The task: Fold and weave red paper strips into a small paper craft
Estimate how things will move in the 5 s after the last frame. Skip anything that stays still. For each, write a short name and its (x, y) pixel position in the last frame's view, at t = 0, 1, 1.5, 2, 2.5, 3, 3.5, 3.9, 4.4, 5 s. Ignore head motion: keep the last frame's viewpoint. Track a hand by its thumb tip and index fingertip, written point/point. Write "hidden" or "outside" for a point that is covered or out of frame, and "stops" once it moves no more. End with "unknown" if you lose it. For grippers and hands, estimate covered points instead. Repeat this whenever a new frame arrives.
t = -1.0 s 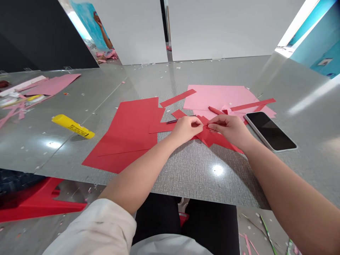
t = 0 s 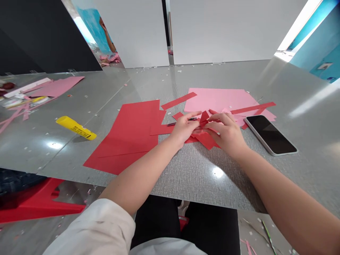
left hand: (201, 123)/(203, 112) (207, 126)/(208, 121) (207, 129)/(205, 117) (206, 127)/(204, 111) (205, 127)/(205, 108) (205, 122)/(204, 114) (205, 123)/(204, 114) (205, 124)/(201, 118) (204, 121)/(197, 119) (207, 127)/(202, 119)
right hand: (208, 128)/(203, 130) (210, 123)/(210, 125) (210, 124)/(209, 119) (211, 122)/(210, 124) (211, 123)/(211, 126) (207, 126)/(207, 126) (208, 125)/(207, 126) (207, 126)/(206, 129) (206, 126)/(207, 130) (209, 123)/(209, 128)

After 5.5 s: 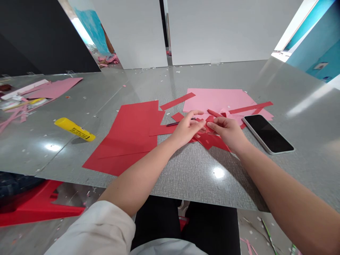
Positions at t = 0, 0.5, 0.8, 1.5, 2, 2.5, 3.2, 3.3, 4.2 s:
left hand: (204, 124)/(205, 116) (204, 124)/(204, 126) (205, 125)/(203, 125) (206, 123)/(208, 124) (202, 119)/(204, 123) (204, 121)/(205, 126) stops
right hand: (207, 124)/(209, 129) (214, 118)/(210, 126) (213, 118)/(210, 120) (211, 124)/(207, 124) (209, 128)/(201, 124) (208, 124)/(207, 127) stops

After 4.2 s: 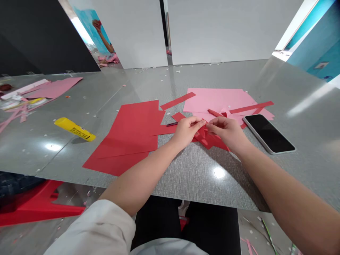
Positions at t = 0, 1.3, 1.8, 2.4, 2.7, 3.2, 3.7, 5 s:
left hand: (206, 122)/(206, 125) (202, 119)/(202, 120) (205, 123)/(205, 123) (207, 126)/(207, 123) (207, 127)/(208, 124) (204, 124)/(205, 127) (206, 125)/(207, 124) (203, 121)/(201, 113)
right hand: (209, 126)/(208, 128) (208, 128)/(200, 123) (209, 125)/(207, 127) (208, 127)/(207, 131) (208, 128)/(208, 131) (206, 128)/(207, 129) (208, 125)/(211, 119) (211, 127)/(201, 125)

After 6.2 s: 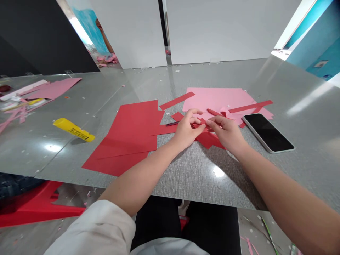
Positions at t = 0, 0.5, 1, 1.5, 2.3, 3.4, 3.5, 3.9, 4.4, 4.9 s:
left hand: (206, 126)/(204, 115) (206, 124)/(206, 121) (204, 120)/(208, 120) (206, 124)/(207, 119) (205, 124)/(205, 126) (202, 124)/(207, 120) (203, 125)/(207, 118) (203, 125)/(208, 119) (203, 124)/(206, 125) (204, 126)/(205, 128)
right hand: (207, 122)/(206, 126) (211, 122)/(210, 122) (214, 126)/(208, 127) (210, 124)/(210, 127) stops

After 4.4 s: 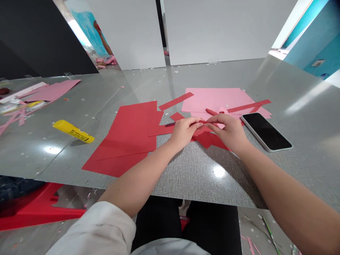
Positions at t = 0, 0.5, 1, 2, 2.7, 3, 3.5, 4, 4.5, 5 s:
small folded red paper piece: (203, 123) (203, 123) (204, 124) (205, 124) (205, 122) (204, 123) (211, 126) hidden hidden hidden
wide red paper strip: (164, 130) (164, 130) (164, 130) (164, 130) (164, 130) (164, 130) (164, 130) (159, 130) (197, 118) (212, 125)
left hand: (201, 124)/(205, 124) (203, 126)/(203, 128) (203, 127)/(203, 133) (205, 125)/(205, 129) (202, 122)/(203, 125) (202, 123)/(204, 126) (193, 120)/(195, 116) (187, 127)/(188, 128) (195, 113)/(197, 115) (208, 129)/(207, 116)

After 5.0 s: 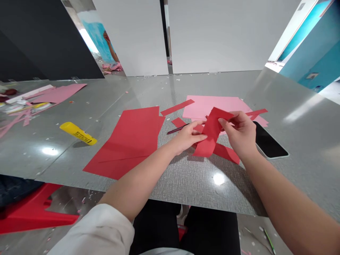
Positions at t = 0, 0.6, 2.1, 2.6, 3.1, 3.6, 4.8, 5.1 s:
wide red paper strip: (211, 132) (200, 141) (200, 140) (204, 138) (206, 136) (207, 138) (204, 128) (203, 129)
left hand: (208, 135)/(207, 122) (199, 124)/(199, 117) (202, 128)/(200, 118) (201, 130)/(199, 116) (201, 127)/(200, 119) (198, 133)/(203, 131) (203, 129)/(203, 121) (204, 129)/(204, 122)
right hand: (221, 120)/(223, 119) (216, 128)/(209, 126) (205, 133)/(203, 125) (207, 132)/(206, 132) (209, 131)/(208, 131) (210, 133)/(209, 130) (211, 126)/(211, 124) (212, 125)/(210, 125)

